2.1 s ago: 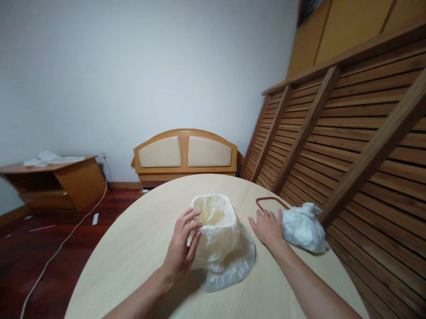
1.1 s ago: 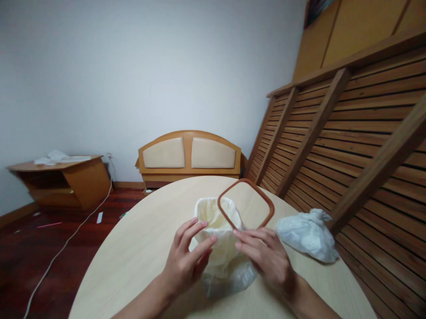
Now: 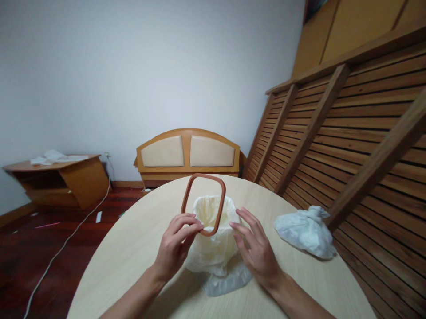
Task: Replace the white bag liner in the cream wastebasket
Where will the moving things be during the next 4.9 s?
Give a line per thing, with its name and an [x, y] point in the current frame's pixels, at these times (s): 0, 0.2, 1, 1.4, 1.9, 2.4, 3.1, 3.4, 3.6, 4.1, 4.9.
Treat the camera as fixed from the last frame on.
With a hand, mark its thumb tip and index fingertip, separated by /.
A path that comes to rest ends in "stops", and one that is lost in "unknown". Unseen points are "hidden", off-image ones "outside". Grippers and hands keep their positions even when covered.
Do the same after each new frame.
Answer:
cream wastebasket with white bag liner: [214, 238] [213, 237] [212, 256] [214, 258] stops
brown wastebasket rim ring: [204, 204] [201, 202] [196, 195] [186, 191] [200, 204] [218, 228] [216, 228] stops
left hand: [195, 229]/[204, 227] [193, 227]/[203, 225] [180, 217]/[185, 212] [173, 215]/[174, 209] [179, 220]/[184, 214] [187, 238]/[198, 233] [186, 238]/[197, 233] [188, 244]/[197, 236] [190, 252]/[200, 239] [202, 267]/[203, 244] [195, 257]/[206, 245]
right hand: [237, 232]/[230, 224] [238, 230]/[231, 224] [245, 238]/[238, 238] [242, 256]/[235, 241] [248, 263]/[240, 230] [248, 241]/[243, 219] [245, 242]/[234, 233] [244, 243]/[234, 235] [243, 243]/[234, 235] [243, 243]/[234, 237] [241, 245]/[231, 245]

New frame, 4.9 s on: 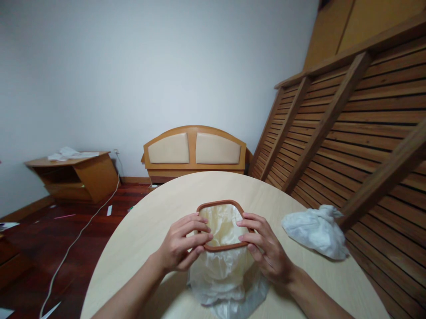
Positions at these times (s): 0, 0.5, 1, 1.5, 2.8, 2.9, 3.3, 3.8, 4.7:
cream wastebasket with white bag liner: [223, 254] [225, 253] [225, 255] [225, 257] [223, 260] [222, 260] [222, 260] [226, 256] [232, 258]
brown wastebasket rim ring: [222, 225] [224, 224] [225, 225] [224, 227] [224, 227] [224, 227] [225, 228] [228, 227] [233, 225]
left hand: [203, 251]/[214, 240] [204, 246]/[214, 246] [210, 252]/[218, 246] [212, 255]/[219, 246] [210, 261]/[215, 240] [210, 261]/[214, 242] [207, 267]/[213, 230] [218, 258]/[206, 208] [213, 253]/[219, 238]
right hand: [250, 242]/[239, 241] [251, 244]/[242, 244] [250, 245]/[238, 243] [251, 246]/[238, 243] [245, 248]/[237, 243] [245, 248]/[237, 243] [248, 249]/[237, 235] [249, 251]/[243, 207] [260, 260]/[252, 216]

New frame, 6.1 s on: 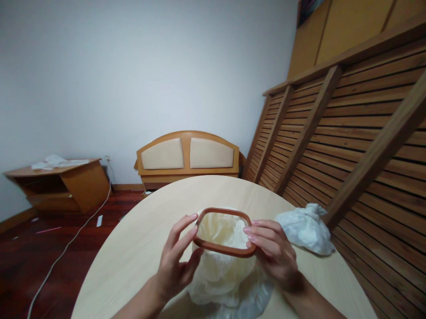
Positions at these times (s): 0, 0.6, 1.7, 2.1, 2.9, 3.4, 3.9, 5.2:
left hand: [196, 247]/[199, 229] [214, 264]/[222, 255] [199, 250]/[207, 248] [199, 252]/[211, 249] [200, 253]/[212, 251] [200, 254]/[213, 252] [202, 255]/[213, 254] [205, 245]/[202, 211]
right hand: [251, 243]/[247, 238] [238, 265]/[222, 259] [242, 252]/[238, 245] [242, 253]/[238, 245] [242, 240]/[232, 213] [244, 242]/[232, 212] [244, 241]/[231, 216] [242, 240]/[229, 216]

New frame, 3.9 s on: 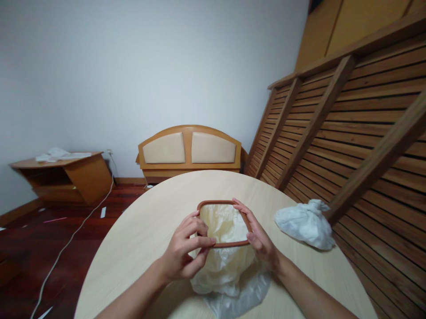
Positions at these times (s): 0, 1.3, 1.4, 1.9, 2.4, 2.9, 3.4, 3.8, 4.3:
cream wastebasket with white bag liner: [224, 251] [222, 252] [223, 253] [223, 252] [224, 253] [223, 253] [222, 246] [222, 243] [222, 227]
brown wastebasket rim ring: [224, 223] [222, 225] [223, 225] [222, 224] [223, 225] [223, 226] [222, 219] [221, 217] [222, 204]
left hand: [205, 246]/[216, 245] [208, 236]/[205, 204] [208, 236]/[205, 205] [207, 237]/[208, 210] [206, 237]/[210, 214] [204, 236]/[208, 225] [203, 226]/[217, 223] [211, 236]/[213, 222] [213, 235]/[203, 203]
right hand: [247, 234]/[234, 209] [245, 233]/[232, 209] [245, 233]/[232, 209] [245, 233]/[232, 209] [246, 233]/[232, 209] [245, 233]/[232, 210] [243, 225]/[232, 212] [247, 231]/[235, 215] [241, 217]/[236, 205]

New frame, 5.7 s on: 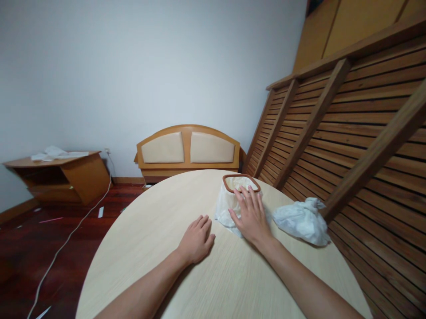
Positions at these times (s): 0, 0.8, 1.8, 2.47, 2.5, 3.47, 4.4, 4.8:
cream wastebasket with white bag liner: [238, 202] [256, 184] [261, 182] [261, 182] [261, 182] [258, 182] [226, 209] [228, 218]
brown wastebasket rim ring: [241, 183] [259, 171] [263, 169] [263, 169] [263, 169] [262, 170] [226, 189] [225, 202]
left hand: [213, 236]/[212, 221] [216, 237]/[215, 220] [218, 224]/[219, 214] [218, 225]/[220, 214] [218, 225]/[220, 214] [218, 224]/[220, 214] [223, 221]/[203, 190] [228, 228]/[207, 192]
right hand: [231, 208]/[233, 189] [253, 182]/[255, 173] [224, 221]/[224, 209] [225, 222]/[225, 210] unknown

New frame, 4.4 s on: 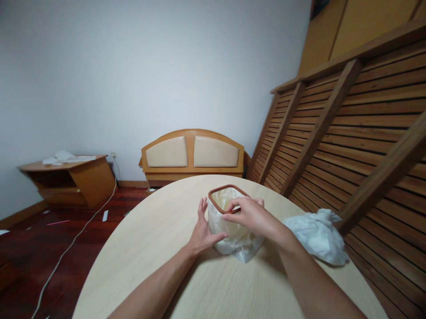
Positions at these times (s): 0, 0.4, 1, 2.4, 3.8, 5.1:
cream wastebasket with white bag liner: [230, 221] [232, 232] [224, 217] [221, 213] [203, 208] [203, 206]
brown wastebasket rim ring: [230, 199] [228, 215] [235, 220] [230, 212] [252, 219] hidden
left hand: [227, 233]/[205, 199] [232, 242]/[209, 202] [233, 238]/[218, 210] [229, 233]/[213, 206] [208, 211]/[184, 195] [208, 212]/[179, 191]
right hand: [222, 213]/[227, 216] [221, 241]/[213, 213] [223, 227]/[229, 186] [222, 231]/[231, 184] [241, 231]/[248, 199] [230, 213]/[230, 217]

